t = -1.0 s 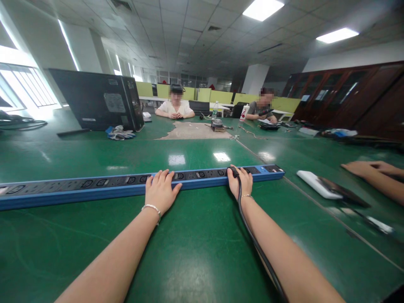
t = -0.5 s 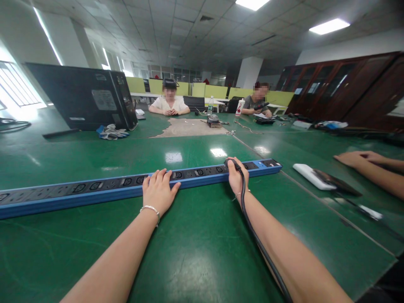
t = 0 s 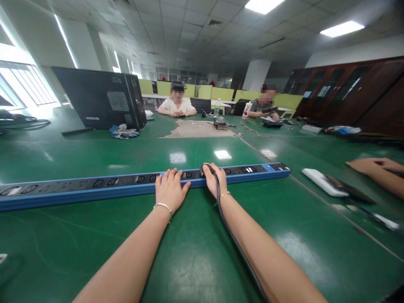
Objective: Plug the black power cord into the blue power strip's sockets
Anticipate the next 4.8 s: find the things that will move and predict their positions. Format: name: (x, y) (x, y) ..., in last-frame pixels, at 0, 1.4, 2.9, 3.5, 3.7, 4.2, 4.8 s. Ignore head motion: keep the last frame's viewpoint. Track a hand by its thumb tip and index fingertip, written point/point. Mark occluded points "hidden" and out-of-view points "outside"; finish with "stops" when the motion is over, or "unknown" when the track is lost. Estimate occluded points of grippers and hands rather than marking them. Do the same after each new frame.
black power cord with plug: (224, 221) (201, 218) (196, 208) (168, 217) (139, 228) (152, 228) (151, 229)
left hand: (189, 182)/(182, 172) (186, 182)/(182, 171) (200, 175)/(201, 171) (175, 162)/(171, 156) (160, 173)/(159, 167) (166, 173)/(164, 167) (167, 177)/(165, 171)
right hand: (205, 166)/(203, 166) (197, 172)/(199, 166) (206, 181)/(199, 168) stops

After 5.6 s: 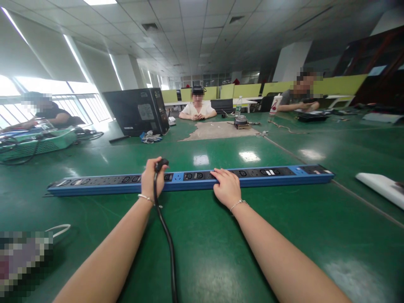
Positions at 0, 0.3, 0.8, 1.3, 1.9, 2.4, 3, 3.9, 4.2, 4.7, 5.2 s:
black power cord with plug: (162, 221) (126, 225) (130, 229) (134, 231) (151, 226) (165, 226) (167, 229) (169, 222) (169, 219) (168, 216) (211, 223)
left hand: (164, 167)/(159, 160) (138, 171)/(135, 165) (146, 179)/(144, 173) (146, 181)/(145, 174) (167, 173)/(164, 165) (175, 175)/(174, 168) (180, 181)/(178, 172) (170, 181)/(171, 169) (172, 181)/(172, 172) (172, 182)/(174, 173) (182, 185)/(174, 173)
right hand: (218, 184)/(210, 173) (218, 184)/(211, 173) (218, 183)/(211, 173) (218, 184)/(211, 173) (218, 184)/(211, 173) (218, 184)/(210, 173) (214, 183)/(207, 173) (173, 180)/(171, 172) (172, 180)/(170, 174) (172, 176)/(173, 169) (204, 169)/(202, 166)

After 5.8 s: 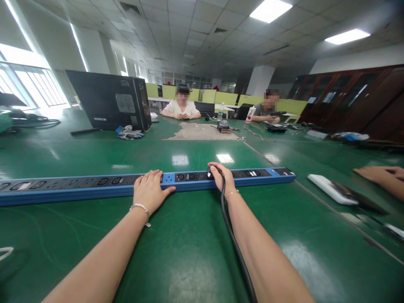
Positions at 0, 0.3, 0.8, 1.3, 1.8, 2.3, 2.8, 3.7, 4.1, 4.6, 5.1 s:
black power cord with plug: (229, 226) (217, 225) (204, 229) (212, 223) (255, 227) (258, 226) (252, 227) (289, 224) (285, 226) (301, 219) (293, 221)
left hand: (173, 185)/(163, 172) (173, 185)/(162, 172) (173, 185)/(162, 172) (175, 188)/(174, 174) stops
right hand: (211, 167)/(208, 165) (204, 168)/(201, 165) (200, 173)/(198, 168) (213, 164)/(210, 159) (240, 166)/(237, 164) (243, 167)/(240, 164) (241, 173)/(237, 167) (269, 166)/(266, 163) (266, 170)/(262, 166) (287, 164)/(282, 159) (274, 168)/(270, 165)

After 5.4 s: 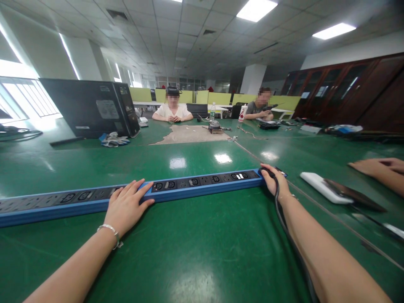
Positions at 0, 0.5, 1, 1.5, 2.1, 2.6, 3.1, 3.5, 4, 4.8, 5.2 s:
black power cord with plug: (283, 225) (283, 226) (287, 227) (278, 228) (282, 229) (278, 233) (279, 229) (286, 225) (253, 231) (253, 235) (214, 236)
right hand: (263, 171)/(260, 166) (263, 170)/(261, 166) (262, 166)/(259, 163) (256, 169)/(253, 164) (257, 168)/(254, 165) (254, 173)/(252, 168) (256, 170)/(253, 167) (266, 163)/(263, 158) (227, 170)/(225, 167) (235, 169)/(232, 165) (191, 173)/(189, 171)

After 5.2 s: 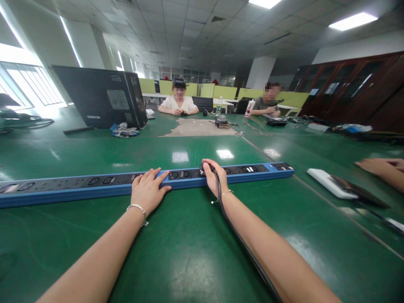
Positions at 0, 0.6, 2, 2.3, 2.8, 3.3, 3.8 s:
black power cord with plug: (227, 221) (203, 222) (198, 223) (198, 217) (143, 228) (150, 229) (152, 227)
right hand: (206, 164)/(203, 162) (194, 169)/(192, 165) (198, 181)/(200, 164) (192, 183)/(198, 167) stops

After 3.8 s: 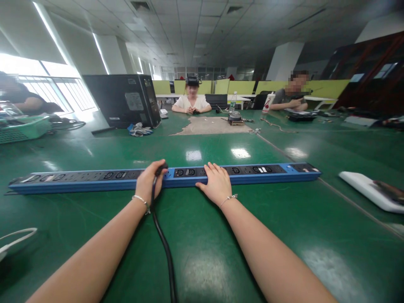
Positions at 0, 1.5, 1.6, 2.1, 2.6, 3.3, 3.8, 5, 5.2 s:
black power cord with plug: (156, 222) (113, 227) (110, 220) (149, 222) (150, 225) (153, 227) (157, 229) (205, 227) (204, 227)
left hand: (163, 167)/(160, 160) (126, 172)/(123, 164) (123, 167)/(117, 158) (168, 170)/(167, 162) (170, 174)/(171, 168) (168, 181)/(167, 163) (162, 180)/(165, 169) (175, 183)/(166, 166) (175, 182)/(166, 166)
right hand: (197, 183)/(204, 166) (197, 183)/(205, 166) (197, 183)/(205, 166) (197, 183)/(204, 166) (197, 183)/(204, 166) (165, 183)/(167, 165) (165, 177)/(161, 168) (198, 170)/(195, 163) (199, 169)/(197, 162)

